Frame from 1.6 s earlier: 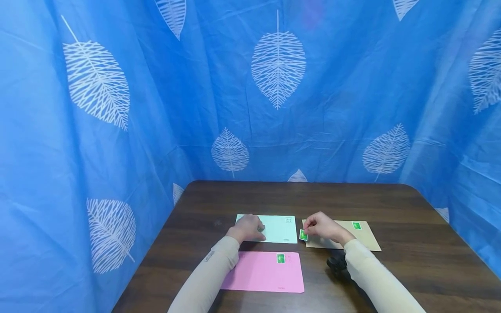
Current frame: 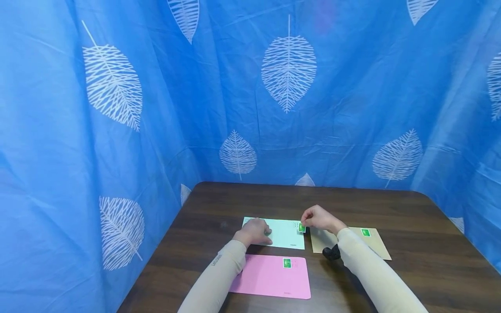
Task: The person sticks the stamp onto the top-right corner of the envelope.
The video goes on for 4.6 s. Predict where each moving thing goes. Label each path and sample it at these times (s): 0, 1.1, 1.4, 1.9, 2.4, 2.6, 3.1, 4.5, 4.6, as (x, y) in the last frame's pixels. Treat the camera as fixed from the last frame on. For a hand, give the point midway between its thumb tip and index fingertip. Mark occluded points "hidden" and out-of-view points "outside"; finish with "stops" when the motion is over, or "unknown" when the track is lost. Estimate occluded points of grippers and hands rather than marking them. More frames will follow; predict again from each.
small green postage stamp: (301, 228) (295, 225) (294, 224) (291, 225) stops
right hand: (304, 225) (298, 222) (297, 221) (293, 223) (292, 224) stops

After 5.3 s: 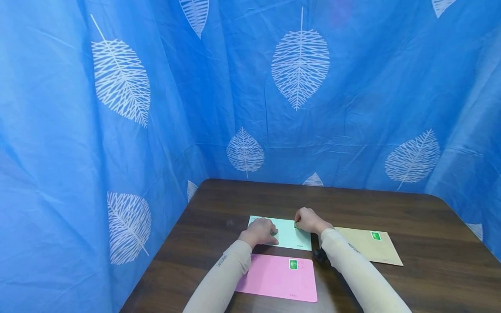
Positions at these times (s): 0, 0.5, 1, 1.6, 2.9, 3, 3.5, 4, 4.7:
right hand: (297, 226) (298, 226) (300, 218) (314, 222) (301, 225) stops

